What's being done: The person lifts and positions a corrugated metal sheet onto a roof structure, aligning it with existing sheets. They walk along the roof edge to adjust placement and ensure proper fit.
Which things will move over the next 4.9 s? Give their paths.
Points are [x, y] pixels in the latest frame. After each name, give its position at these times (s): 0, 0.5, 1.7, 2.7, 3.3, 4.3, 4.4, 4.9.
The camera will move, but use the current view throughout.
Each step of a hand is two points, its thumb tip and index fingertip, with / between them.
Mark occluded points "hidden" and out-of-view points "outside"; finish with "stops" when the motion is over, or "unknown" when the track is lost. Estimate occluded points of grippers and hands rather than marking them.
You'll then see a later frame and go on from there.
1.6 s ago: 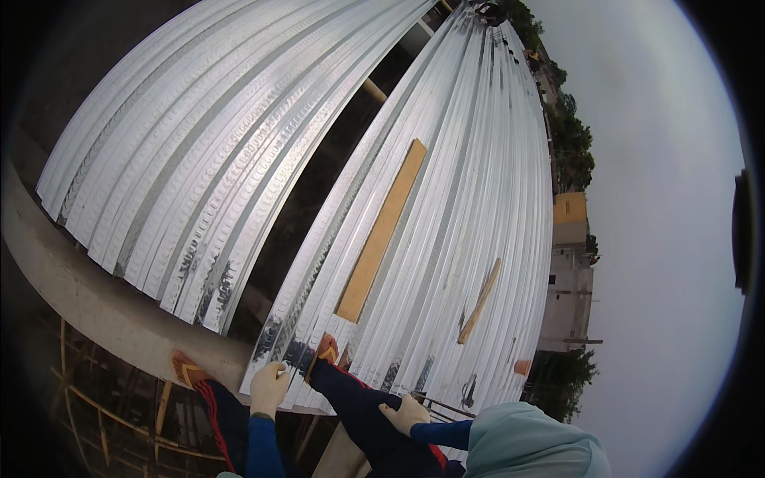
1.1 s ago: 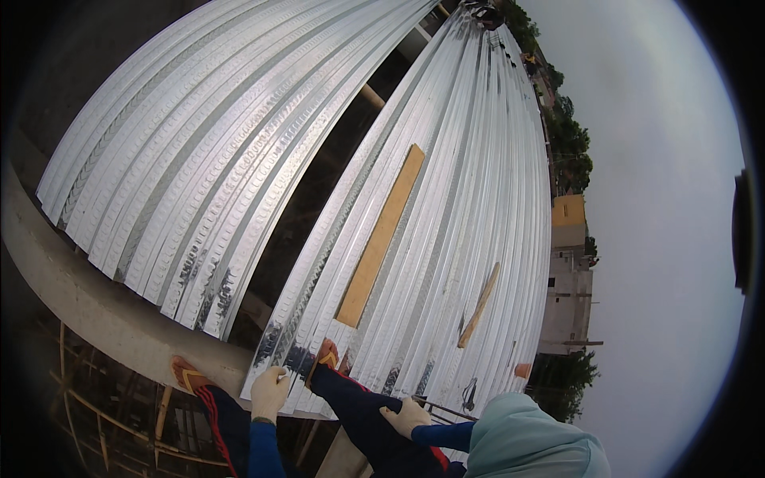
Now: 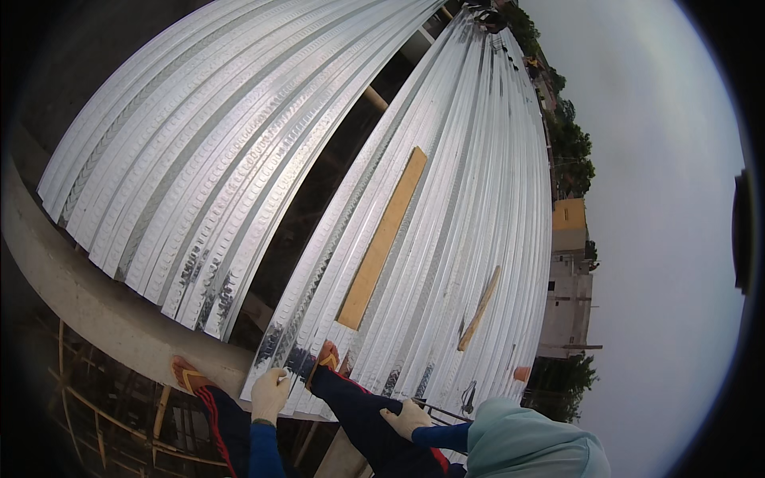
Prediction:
small metal nail: [283, 376] [283, 377] [283, 375] [299, 389] [308, 397] hidden hidden hidden
left hand: [285, 381]/[283, 375] [283, 379]/[281, 375] [285, 379]/[284, 374] [301, 391]/[300, 391] [309, 400]/[308, 401] [244, 426]/[238, 422] [265, 425]/[259, 421] [177, 411]/[173, 405]
right hand: [384, 410]/[407, 410] [383, 410]/[407, 410] [384, 411]/[406, 410] [384, 419]/[403, 412] [379, 429]/[398, 419] [366, 424]/[376, 418] [375, 428]/[384, 424] [378, 424]/[381, 428]

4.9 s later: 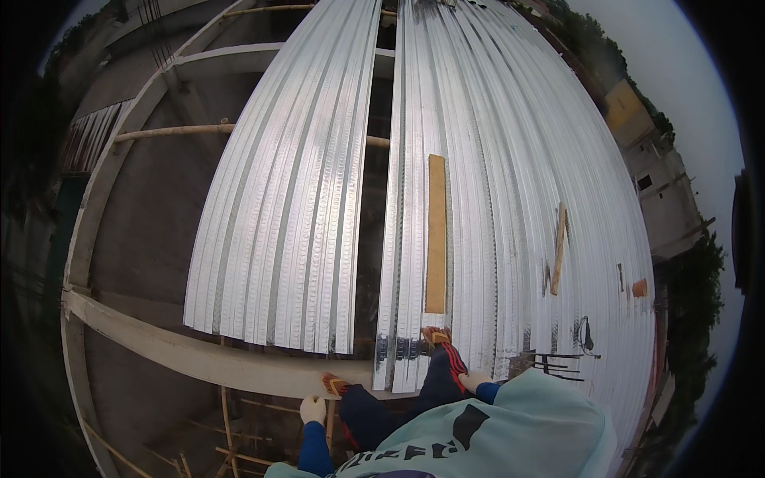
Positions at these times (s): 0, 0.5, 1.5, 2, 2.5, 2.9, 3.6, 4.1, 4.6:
left hand: [320, 399]/[318, 398] [327, 413]/[328, 413] [329, 416]/[329, 413] [287, 420]/[289, 416] [302, 423]/[305, 419] [296, 411]/[299, 408] [301, 425]/[301, 421] [293, 422]/[295, 420] [281, 408]/[283, 404]
right hand: [459, 375]/[468, 379] [448, 366]/[457, 366] [470, 342]/[476, 342] [454, 374]/[462, 373] [439, 363]/[445, 365] [445, 372]/[452, 371] [433, 363]/[438, 362] [437, 369]/[440, 365] [434, 402]/[434, 404]

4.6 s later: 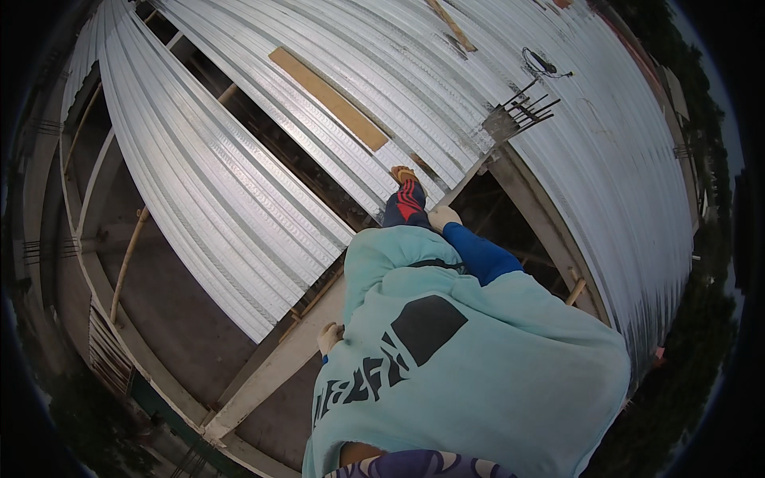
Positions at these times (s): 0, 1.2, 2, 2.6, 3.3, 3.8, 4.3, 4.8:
left hand: [335, 325]/[335, 320] [350, 320]/[351, 316] [365, 319]/[362, 315] [355, 312]/[355, 309] [347, 326]/[347, 323] [351, 318]/[350, 314] [361, 319]/[360, 315] [360, 316]/[359, 312]
right hand: [431, 214]/[436, 215] [428, 205]/[432, 204] [419, 191]/[424, 190] [424, 195]/[427, 195] [428, 210]/[430, 212] [430, 212]/[433, 214] [423, 199]/[426, 200] [424, 198]/[427, 197]

